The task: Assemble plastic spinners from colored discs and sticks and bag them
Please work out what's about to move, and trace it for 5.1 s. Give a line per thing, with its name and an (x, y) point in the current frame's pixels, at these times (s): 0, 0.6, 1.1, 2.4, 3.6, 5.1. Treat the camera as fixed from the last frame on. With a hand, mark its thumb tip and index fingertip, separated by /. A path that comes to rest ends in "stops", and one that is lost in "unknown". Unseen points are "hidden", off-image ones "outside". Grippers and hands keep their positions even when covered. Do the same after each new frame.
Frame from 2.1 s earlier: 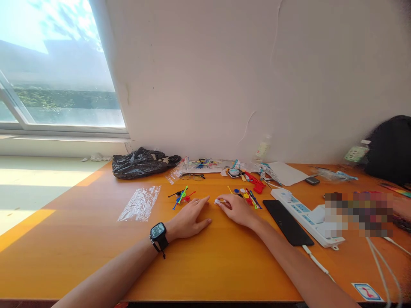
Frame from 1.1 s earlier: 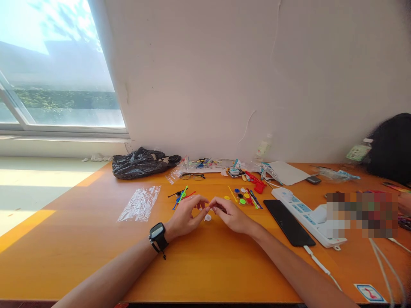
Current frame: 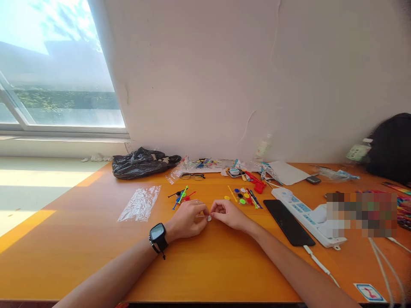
left hand: (206, 218)/(207, 219) (208, 221)/(207, 224) (209, 222)/(207, 224) (203, 203)/(207, 198) (207, 216)/(208, 220) (199, 201)/(203, 199)

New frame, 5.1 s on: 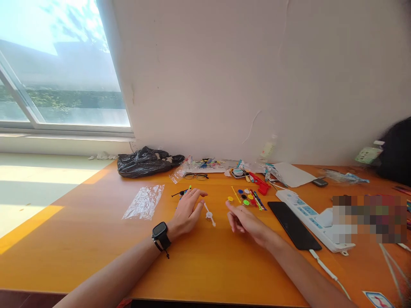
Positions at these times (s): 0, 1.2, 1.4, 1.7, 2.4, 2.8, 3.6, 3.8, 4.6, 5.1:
white plastic spinner: (209, 215) (205, 207) (197, 201) stops
yellow plastic spinner: (231, 198) (231, 198) (231, 198) (231, 198) hidden hidden (213, 217) stops
left hand: (203, 201)/(207, 199) (206, 208)/(205, 210) (199, 200)/(199, 195) (196, 198)/(197, 193) (213, 221)/(221, 214) (214, 219)/(216, 219) (208, 212)/(216, 216) (211, 217)/(216, 220) stops
right hand: (226, 201)/(232, 227) (232, 199)/(232, 199) (232, 203)/(230, 196) (232, 206)/(229, 196) (227, 207)/(225, 198) (229, 207)/(230, 199) (224, 215)/(220, 214) (223, 216)/(220, 218) (218, 211)/(218, 215) (219, 214)/(219, 216)

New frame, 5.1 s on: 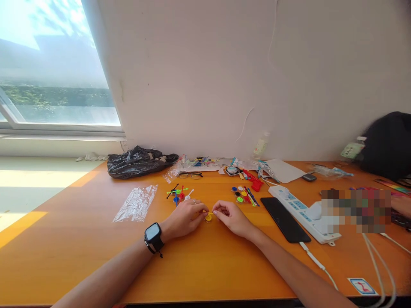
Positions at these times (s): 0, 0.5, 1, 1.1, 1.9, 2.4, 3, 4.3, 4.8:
left hand: (205, 213)/(207, 217) (207, 216)/(208, 219) (208, 218)/(206, 221) (208, 217)/(205, 221) (208, 217)/(203, 220) (207, 209)/(207, 210) (200, 199)/(203, 203) (213, 230)/(218, 213) (177, 179)/(171, 169)
right hand: (213, 212)/(213, 214) (212, 215)/(212, 217) (212, 216)/(212, 218) (212, 217)/(212, 218) (212, 217)/(212, 218) (217, 203)/(216, 209) (222, 197)/(233, 222) (218, 201)/(218, 209) (217, 217)/(204, 210)

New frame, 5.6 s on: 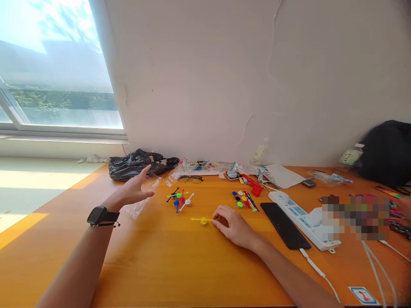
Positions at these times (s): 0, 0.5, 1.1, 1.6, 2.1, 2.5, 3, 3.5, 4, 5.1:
white plastic spinner: (188, 202) (188, 202) (188, 202) (188, 202) (188, 202) (188, 202) (188, 201) (196, 189) (211, 175) hidden
yellow plastic spinner: (204, 221) (228, 182) (205, 195) (193, 223) (196, 220) (204, 230) (206, 238) (205, 226) (202, 218) (198, 223)
clear plastic bag: (141, 198) (187, 198) (194, 205) (194, 217) (198, 211) (213, 225) (217, 228) (214, 221) (206, 215) (198, 219)
left hand: (154, 191)/(150, 165) (192, 206)/(196, 175) (201, 220)/(194, 183) (201, 229)/(200, 195) (208, 228)/(201, 188) (204, 250)/(214, 213) (210, 260)/(217, 216) (208, 248)/(210, 211) (211, 237)/(205, 204) (209, 231)/(204, 201)
right hand: (214, 221)/(214, 222) (239, 181)/(237, 181) (213, 189)/(208, 193) (210, 211)/(205, 210) (206, 213)/(203, 210) (203, 177)/(202, 180) (189, 207)/(185, 204) (196, 190)/(197, 189) (213, 167)/(210, 164) (197, 217)/(200, 229)

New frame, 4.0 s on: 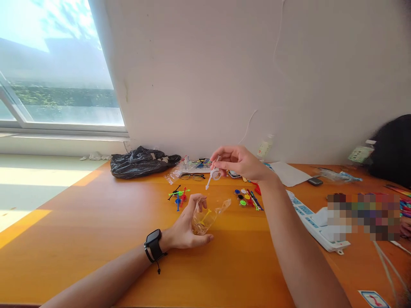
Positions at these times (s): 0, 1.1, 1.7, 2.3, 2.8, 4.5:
yellow plastic spinner: (204, 218) (199, 223) (206, 239) (205, 242) (206, 241) hidden
clear plastic bag: (208, 217) (199, 221) (217, 230) (217, 233) (217, 232) (202, 211)
red plastic spinner: (184, 197) (184, 197) (184, 197) (182, 201) (183, 202) (197, 219)
left hand: (213, 238)/(207, 203) (211, 232)/(206, 200) (215, 261)/(218, 213) (213, 264)/(218, 219) (213, 261)/(219, 218) (209, 224)/(202, 193)
right hand: (216, 166)/(213, 162) (199, 218)/(201, 231) (202, 182)/(197, 184) (191, 205)/(181, 209) (187, 207)/(181, 208) (211, 176)/(213, 181)

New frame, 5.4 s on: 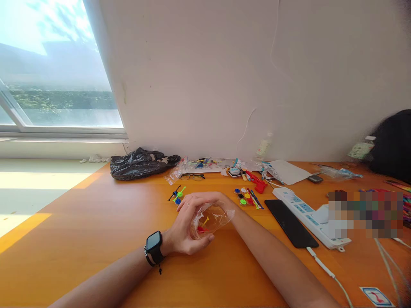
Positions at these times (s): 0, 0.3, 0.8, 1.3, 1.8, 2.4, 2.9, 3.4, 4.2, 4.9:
clear plastic bag: (211, 221) (212, 221) (207, 219) (203, 212) (203, 210) (200, 214) (200, 211) (206, 220) (206, 222) (203, 216)
red plastic spinner: (201, 229) (202, 231) (200, 229) (198, 221) (198, 221) (198, 220) (198, 220) (203, 227) (203, 229) (199, 224)
blue plastic spinner: (178, 201) (181, 202) (202, 179) (211, 177) (213, 191) (201, 201) (196, 217) (199, 226) (198, 228) (197, 221)
green plastic spinner: (180, 194) (180, 194) (180, 194) (180, 194) (180, 194) (180, 194) (180, 194) (180, 194) (192, 191) (211, 186)
left hand: (213, 242)/(212, 202) (212, 242)/(212, 203) (210, 234)/(207, 200) (211, 226)/(204, 194) (212, 226)/(205, 194) (214, 225)/(205, 200) (213, 225)/(203, 202) (214, 241)/(208, 216) (215, 240)/(210, 215) (215, 231)/(203, 209)

